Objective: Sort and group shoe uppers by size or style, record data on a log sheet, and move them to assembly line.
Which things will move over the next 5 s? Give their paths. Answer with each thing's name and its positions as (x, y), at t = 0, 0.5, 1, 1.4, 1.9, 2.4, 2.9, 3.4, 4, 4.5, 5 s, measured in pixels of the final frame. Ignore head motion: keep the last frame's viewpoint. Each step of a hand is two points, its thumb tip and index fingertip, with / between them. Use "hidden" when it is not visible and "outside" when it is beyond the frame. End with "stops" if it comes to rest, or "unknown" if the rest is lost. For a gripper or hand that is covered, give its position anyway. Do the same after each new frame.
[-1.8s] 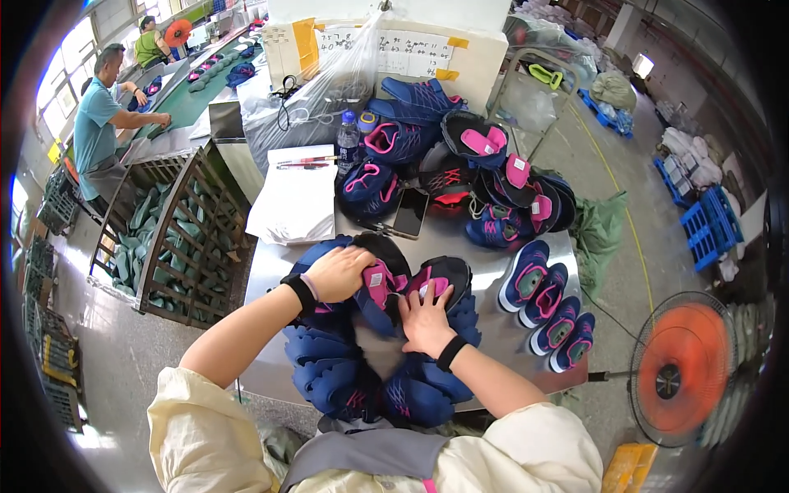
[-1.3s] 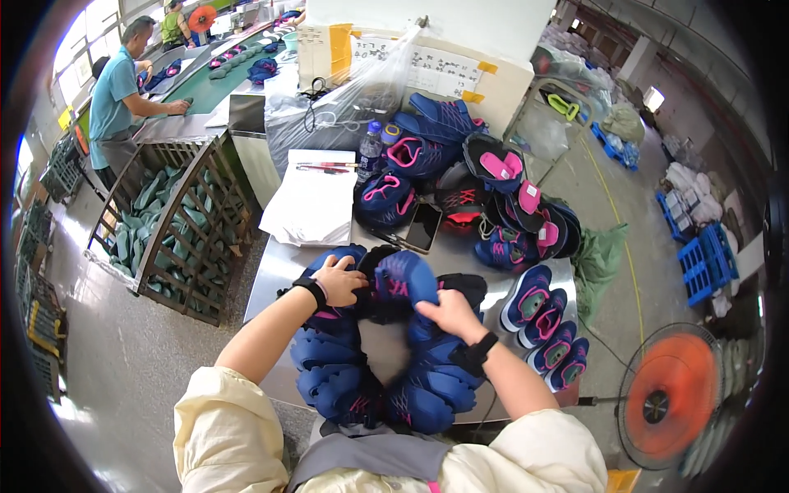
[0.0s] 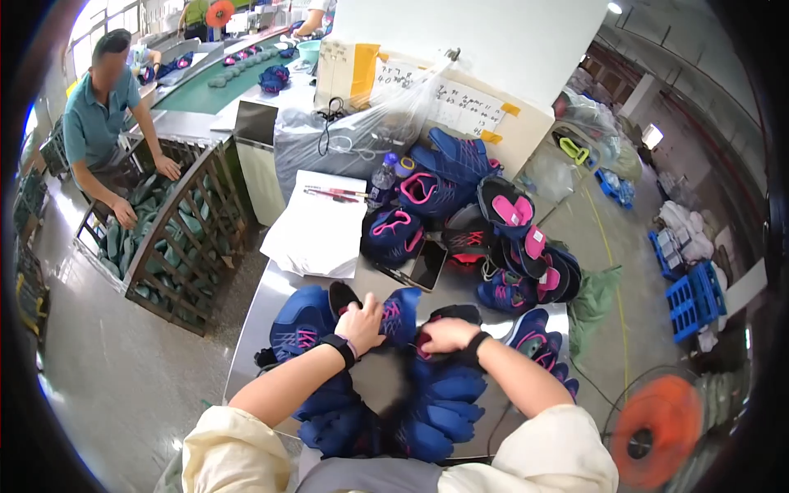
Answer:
stack of navy shoe uppers: (441, 392) (435, 376) (434, 360) (434, 360) (434, 360) (434, 360) (439, 378) (432, 376) (433, 378) (436, 376) (429, 383)
small bunch of navy and pink shoe uppers: (390, 316) (364, 297) (366, 295) (361, 299) (374, 295) (374, 302) (368, 297) (370, 296) (370, 296) (362, 303) (370, 305)
small black thread snips: (390, 271) (390, 271) (393, 265) (378, 271) (403, 276) (439, 305) (402, 333) (396, 329) (393, 331) (417, 339) (464, 324)
left hand: (379, 326)/(382, 316) (366, 336)/(350, 324) (384, 327)/(385, 323) (389, 337)/(382, 328) (409, 336)/(416, 328) (387, 329)/(390, 325) (393, 323)/(390, 326) (395, 323)/(394, 323) (397, 325)/(396, 324) (403, 322)/(397, 324) (450, 314)/(446, 317)
right hand: (426, 349)/(425, 338) (436, 324)/(417, 318) (403, 278)/(410, 280) (390, 271)/(391, 268) (419, 279)/(415, 276) (433, 320)/(441, 303) (400, 347)/(409, 344) (395, 340)/(405, 349) (393, 335)/(399, 340) (417, 343)/(422, 339) (459, 322)/(458, 314)

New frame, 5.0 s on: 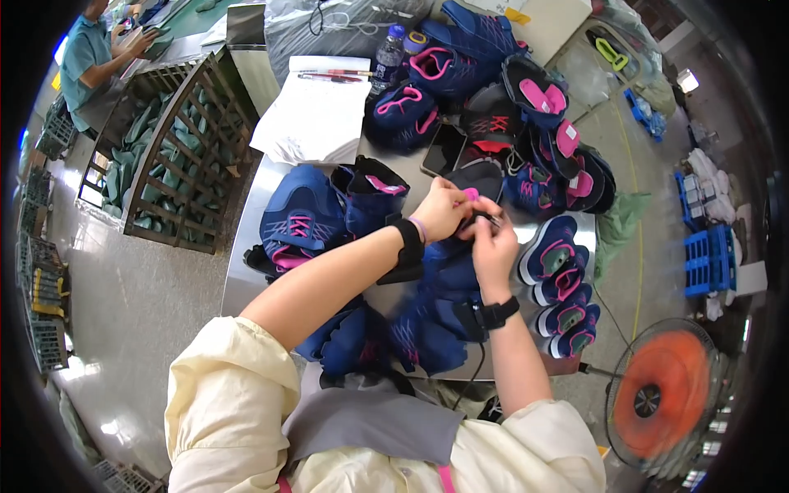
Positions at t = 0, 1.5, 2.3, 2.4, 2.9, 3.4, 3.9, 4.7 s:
stack of navy shoe uppers: (314, 265) (314, 265) (304, 279) (299, 283) (297, 278) (297, 277) (287, 289) (113, 221)
stack of navy shoe uppers: (444, 290) (479, 284) (476, 255) stops
small bunch of navy and pink shoe uppers: (372, 197) (372, 197) (372, 197) (372, 197) (377, 194) (362, 176) (336, 218) (164, 146)
small black thread snips: (486, 218) (563, 257) hidden hidden hidden hidden hidden hidden
white tie string: hidden (524, 215) (445, 125) (444, 126) (420, 119) stops
left hand: (469, 207)/(465, 211) (485, 256)/(490, 222) (322, 349)/(312, 316) (307, 343)/(301, 319) (300, 339)/(258, 281) (299, 338)/(261, 279) (286, 329)/(268, 272) (106, 258)/(101, 205)
right hand: (479, 218)/(479, 208) (569, 239)/(563, 237) (417, 351)/(411, 348) (423, 347)/(414, 339) (358, 221)/(375, 200) (390, 193)/(374, 190) (356, 232)/(344, 230) (160, 172)/(159, 169)

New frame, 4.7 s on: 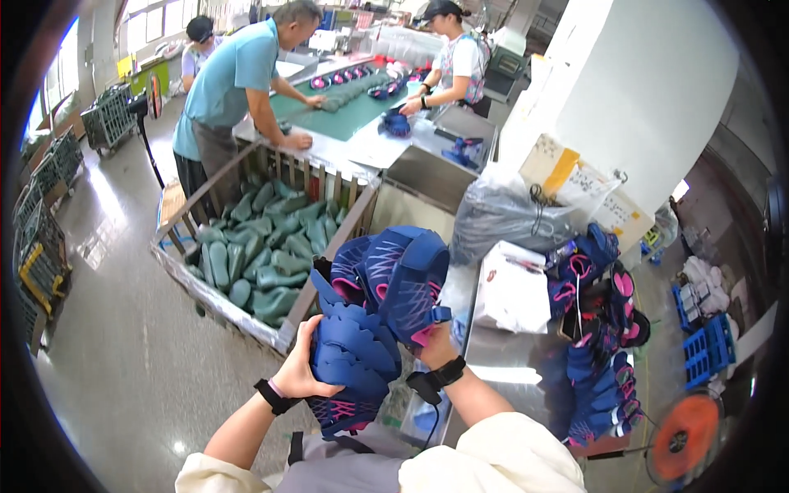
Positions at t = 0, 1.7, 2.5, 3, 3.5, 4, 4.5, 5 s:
stack of navy shoe uppers: (351, 345) (438, 159) (413, 134) stops
stack of navy shoe uppers: (594, 388) (594, 388) (594, 388) (584, 382) (583, 361) (158, 285) (95, 331) (66, 265)
small bunch of navy and pink shoe uppers: (411, 281) (477, 132) (463, 133) (463, 133) (463, 133) hidden hidden hidden
small black thread snips: hidden hidden hidden hidden (646, 419) (366, 442) (86, 254) (79, 177)
white tie string: (578, 302) (578, 302) (578, 302) (568, 332) (511, 307) (357, 235) (132, 279) (86, 239)
left hand: (343, 389)/(325, 318) (436, 141)/(437, 130) (559, 335)/(579, 324) (567, 347)/(566, 342) (574, 301)/(567, 307) (142, 346)/(152, 347) (139, 401)/(142, 399) (95, 334)/(99, 332)
right hand: (425, 311)/(407, 303) (481, 123)/(480, 122) (594, 440)/(603, 444) (557, 442)/(555, 444) (648, 410)/(641, 418) (305, 211)/(328, 241) (80, 260)/(90, 269) (57, 224)/(59, 229)

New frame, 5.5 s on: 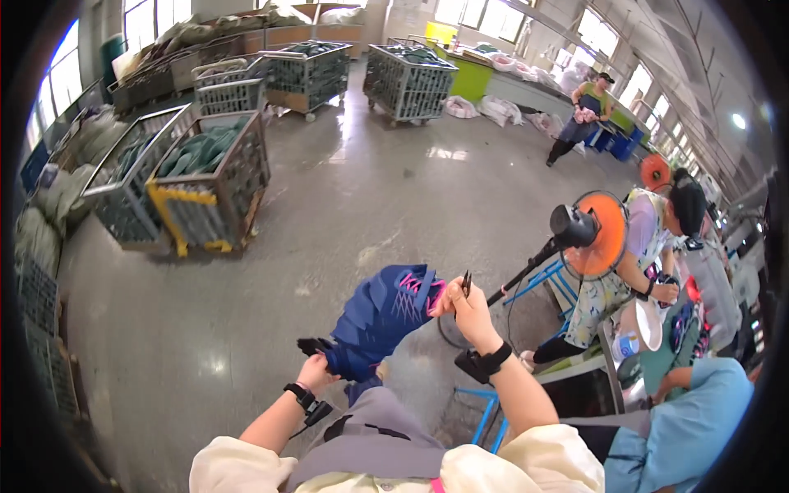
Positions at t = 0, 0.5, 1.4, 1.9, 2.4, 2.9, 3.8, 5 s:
stack of navy shoe uppers: (376, 318) (413, 152) (541, 126) (605, 164) (652, 193) (651, 217) (641, 235) hidden
small black thread snips: (466, 286) (476, 152) hidden hidden (644, 203) (647, 216) (610, 146) (444, 152)
white tie string: (435, 313) (460, 174) hidden hidden hidden hidden (635, 158) (451, 144)
left hand: (326, 356)/(333, 357) (355, 179)/(357, 178) (521, 122)/(524, 116) (586, 152)/(591, 155) (638, 183)/(643, 189) (654, 227)/(652, 226) (631, 243)/(641, 250) (463, 138)/(459, 135)
right hand: (452, 285)/(451, 298) (469, 150)/(467, 158) (561, 151)/(555, 148) (610, 185)/(611, 185) (644, 201)/(640, 202) (646, 214)/(644, 215) (613, 149)/(609, 151) (443, 155)/(448, 157)

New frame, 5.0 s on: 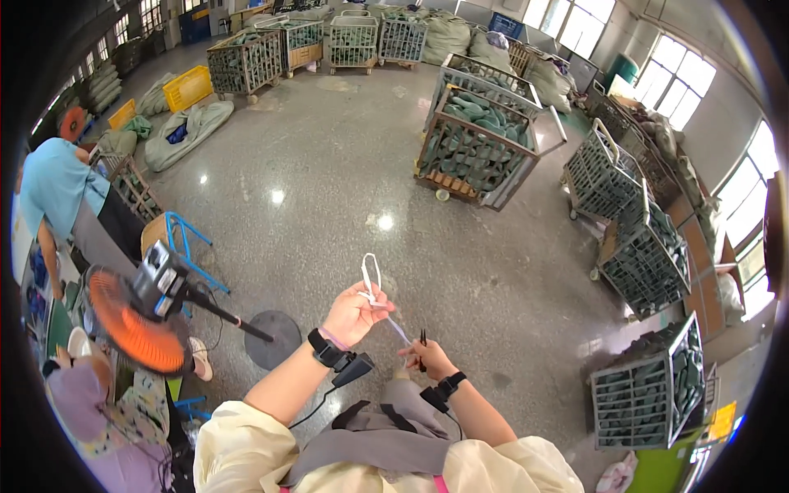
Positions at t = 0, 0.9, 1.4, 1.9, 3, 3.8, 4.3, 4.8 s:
small black thread snips: (423, 346) (272, 106) hidden hidden (117, 123) (128, 109) (134, 103) (138, 99)
white tie string: (372, 286) (274, 121) (222, 106) (171, 112) (117, 125) (114, 121) (126, 110) (129, 109)
left hand: (372, 305)/(376, 291) (287, 136)/(284, 131) (209, 103)/(213, 104) (173, 113)/(177, 115) (117, 124)/(117, 126) (113, 121)/(114, 123) (119, 114)/(120, 117) (123, 114)/(124, 116)
right hand: (415, 339)/(410, 350) (271, 109)/(271, 107) (240, 97)/(242, 97) (171, 108)/(171, 109) (116, 123)/(118, 124) (115, 119)/(116, 120) (132, 105)/(132, 106) (137, 101)/(137, 102)

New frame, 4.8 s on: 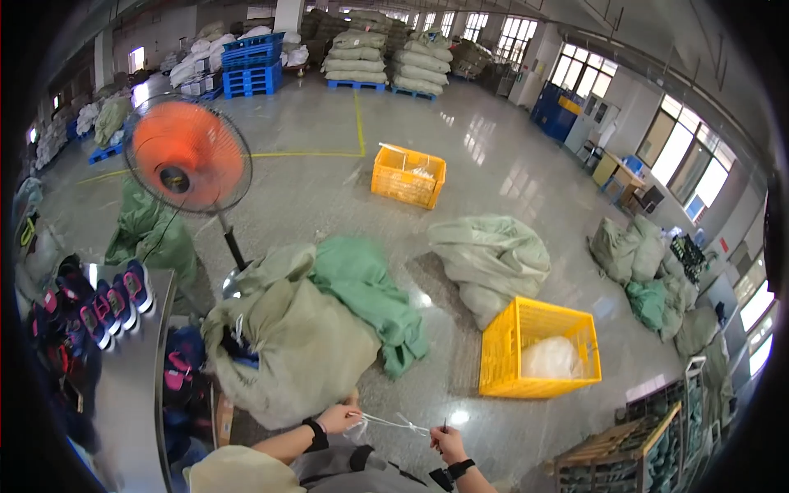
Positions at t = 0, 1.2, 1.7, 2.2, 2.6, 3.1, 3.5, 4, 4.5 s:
white tie string: (392, 423) (456, 246) hidden hidden hidden hidden hidden hidden hidden
orange plastic crate of white strings: (408, 176) (408, 176) (408, 176) (414, 174) (405, 169) (399, 194) (392, 217) (378, 243) hidden
left hand: (359, 420)/(359, 419) (444, 253)/(438, 253) (401, 241)/(397, 246) (398, 227)/(395, 235) (436, 263)/(431, 267) (452, 283)/(449, 289) (482, 314)/(481, 319) (516, 295)/(514, 298) (506, 334)/(503, 336)
right hand: (432, 430)/(432, 436) (467, 238)/(470, 242) (453, 181)/(453, 184) (427, 191)/(426, 192) (412, 185)/(414, 187) (409, 218)/(408, 216) (410, 249)/(409, 249) (419, 269)/(416, 275) (426, 294)/(423, 292)

